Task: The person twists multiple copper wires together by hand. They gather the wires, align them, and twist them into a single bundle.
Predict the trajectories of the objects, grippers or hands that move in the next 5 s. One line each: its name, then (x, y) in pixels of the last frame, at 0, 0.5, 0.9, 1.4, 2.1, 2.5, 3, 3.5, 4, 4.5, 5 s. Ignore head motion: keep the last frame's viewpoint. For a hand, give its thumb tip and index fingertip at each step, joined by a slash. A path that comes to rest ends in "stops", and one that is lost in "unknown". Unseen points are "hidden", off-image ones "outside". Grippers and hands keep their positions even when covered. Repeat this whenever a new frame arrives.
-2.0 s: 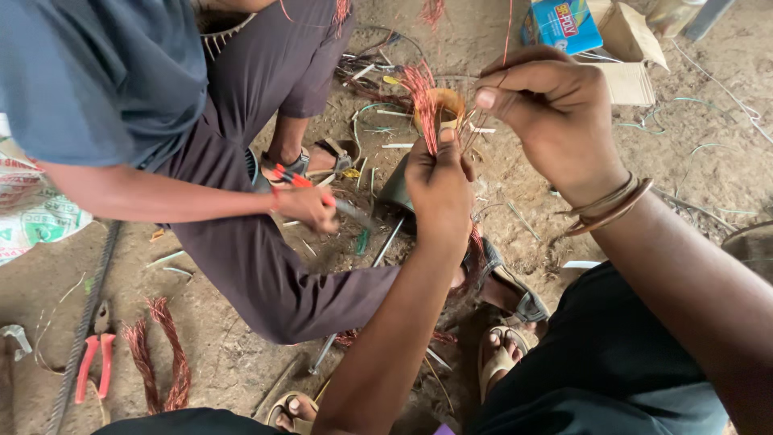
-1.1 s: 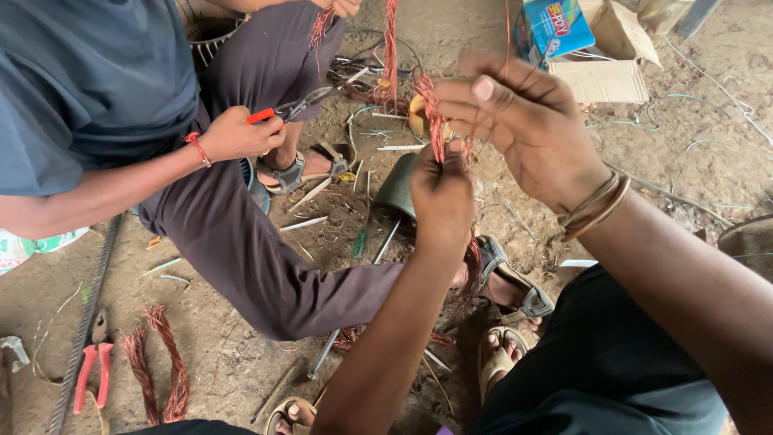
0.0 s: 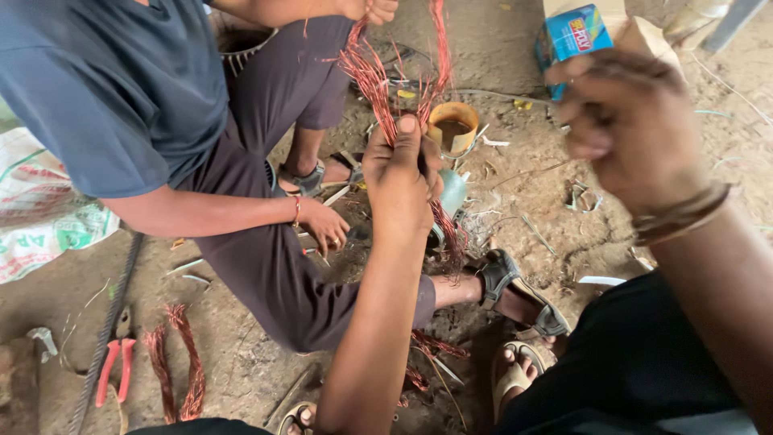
bundle of copper wires: (396, 143) (398, 137) (445, 154) (449, 185) (398, 175) (441, 180) (427, 173) (450, 178) (446, 176) (451, 175) (439, 172)
left hand: (404, 120)/(418, 132) (416, 118)/(428, 130) (470, 134)/(478, 137) (482, 176)/(481, 180) (418, 155)/(430, 169) (467, 169)/(467, 171) (457, 154)/(460, 158) (479, 167)/(479, 175) (477, 168)/(481, 175) (479, 166)/(481, 175) (468, 158)/(473, 163)
right hand: (580, 74)/(564, 79) (588, 58)/(573, 76) (522, 105)/(521, 106) (517, 164)/(521, 136) (497, 185)/(503, 120) (533, 132)/(519, 112) (556, 120)/(524, 145) (537, 131)/(532, 110) (564, 130)/(548, 133) (568, 111)/(569, 125) (564, 135)/(566, 137)

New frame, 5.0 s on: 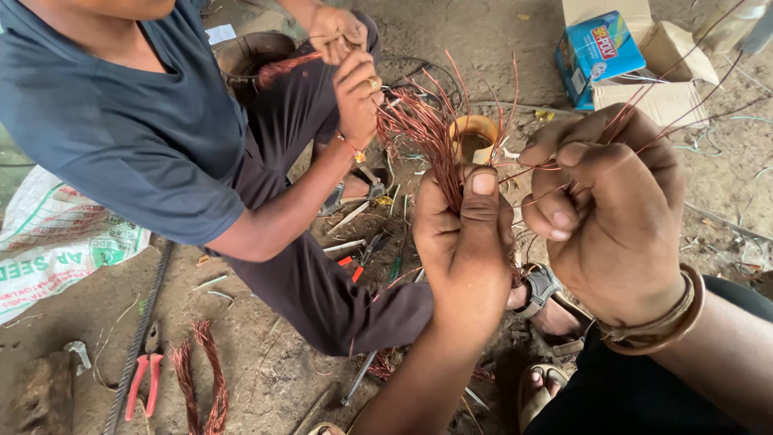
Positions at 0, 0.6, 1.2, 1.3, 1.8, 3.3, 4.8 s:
bundle of copper wires: (453, 193) (469, 199) (471, 199) (471, 199) (468, 196) (463, 196) (471, 176)
left hand: (482, 179)/(487, 182) (501, 190)/(506, 192) (501, 190)/(507, 197) (499, 190)/(506, 197) (497, 189)/(500, 203) (488, 183)/(497, 193) (492, 177)/(515, 180)
right hand: (583, 155)/(585, 158) (552, 138)/(564, 151) (554, 139)/(538, 133) (553, 138)/(542, 136) (579, 146)/(569, 168) (554, 139)/(564, 156) (581, 105)/(561, 158)

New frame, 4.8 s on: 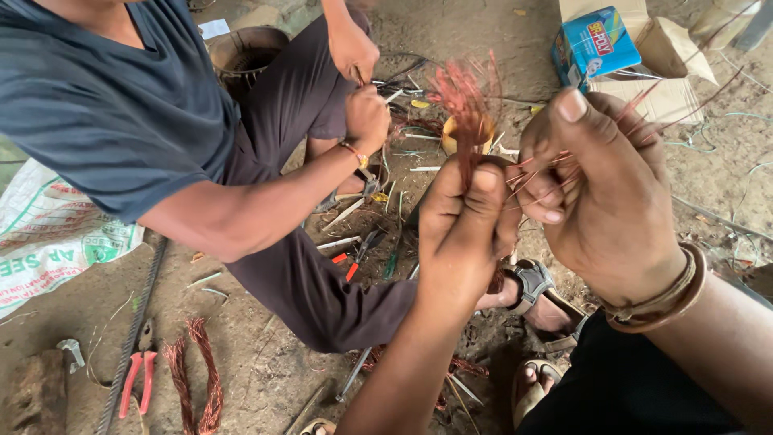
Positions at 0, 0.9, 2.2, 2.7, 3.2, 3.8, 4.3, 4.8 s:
bundle of copper wires: (467, 172) (477, 186) (477, 180) (444, 165) (439, 136) (599, 221) (589, 208) (433, 156)
left hand: (489, 172)/(512, 175) (504, 190)/(514, 182) (501, 173)/(516, 184) (464, 155)/(477, 161) (474, 131)/(482, 124) (619, 218)/(615, 234) (614, 208)/(612, 223) (452, 136)/(464, 145)
right hand: (577, 99)/(558, 153) (512, 168)/(504, 156) (547, 105)/(534, 125) (617, 58)/(564, 88) unknown

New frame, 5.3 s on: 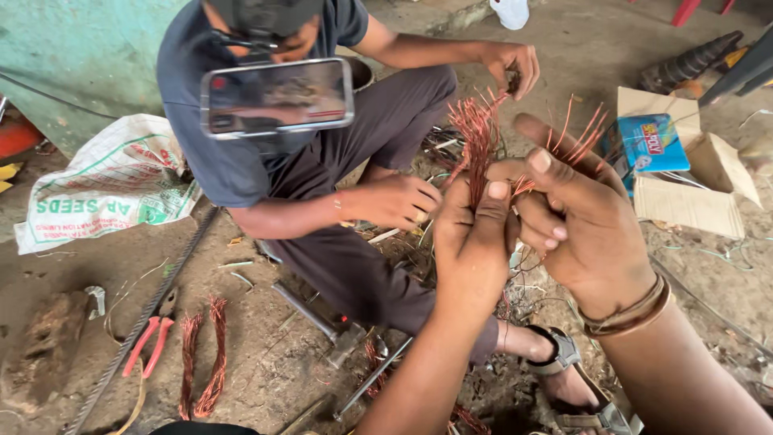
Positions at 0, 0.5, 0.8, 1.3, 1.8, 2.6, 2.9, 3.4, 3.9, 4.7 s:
bundle of copper wires: (477, 193) (492, 196) (505, 198) (506, 195) (504, 194) (502, 190) (533, 195) (548, 206) (481, 197) (502, 218)
left hand: (499, 185)/(516, 183) (507, 191)/(528, 199) (521, 199)/(540, 188) (523, 193)/(537, 192) (520, 189)/(536, 196) (527, 193)/(528, 195) (531, 234)/(521, 195) (566, 229)/(568, 227) (479, 200)/(502, 212) (510, 221)/(521, 232)
right hand: (545, 155)/(523, 125) (549, 167)/(533, 156) (548, 164)/(541, 156) (552, 158)/(546, 160) (571, 155)/(561, 157) (581, 123)/(562, 163) (615, 128)/(566, 138) (641, 95)/(601, 125) (588, 106)/(541, 96) (599, 107)/(593, 96)

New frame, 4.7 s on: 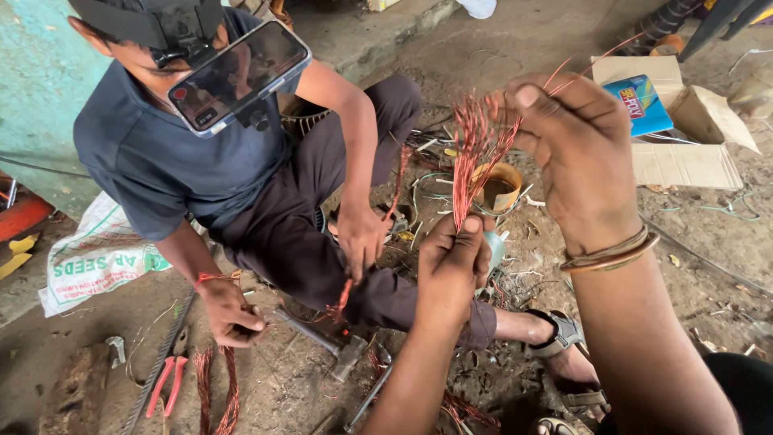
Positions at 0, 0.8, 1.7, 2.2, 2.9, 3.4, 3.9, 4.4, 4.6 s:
bundle of copper wires: (461, 217) (429, 216) (486, 233) (496, 226) (426, 212) (436, 217) (454, 211) (431, 210) (414, 207)
left hand: (476, 218)/(490, 226) (442, 202)/(455, 207) (499, 231)/(509, 237) (500, 238)/(516, 246) (451, 211)/(458, 217) (460, 215)/(473, 216) (477, 217)/(494, 217) (458, 209)/(473, 210) (437, 200)/(452, 198)
right hand: (525, 95)/(519, 85) (575, 73)/(519, 81) (654, 62)/(590, 48) (679, 55)/(600, 40) (539, 109)/(511, 87) (617, 63)/(591, 84) (579, 104)/(566, 102) (511, 101)/(511, 58) (462, 146)/(444, 160)

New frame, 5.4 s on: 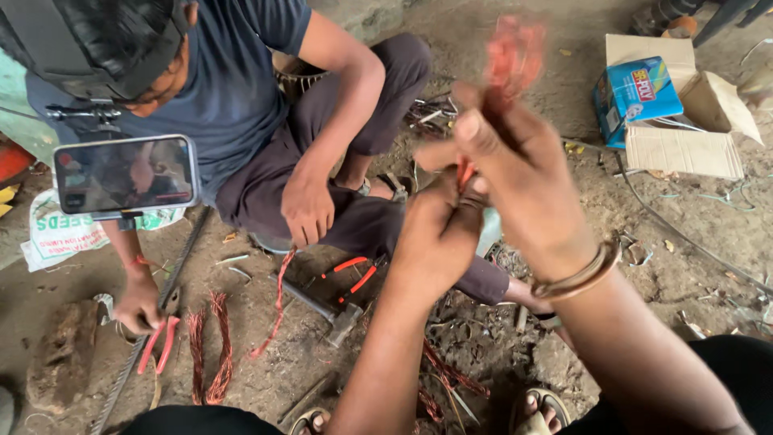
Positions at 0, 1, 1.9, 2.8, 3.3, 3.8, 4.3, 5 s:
bundle of copper wires: (466, 176) (476, 199) hidden (419, 394) (522, 298) (516, 362) (484, 405) (416, 326)
left hand: (485, 180)/(485, 161) (476, 211)/(496, 225) outside (556, 421)/outside (498, 417)/(455, 329) (512, 388)/(489, 403) (462, 433)/outside (368, 301)/(370, 298)
right hand: (473, 113)/(456, 98) (594, 124)/(577, 120) outside/(675, 391) (562, 405)/(548, 371) (527, 366)/(507, 332) (566, 366)/(533, 329) (594, 353)/(578, 326) (514, 381)/(539, 380)

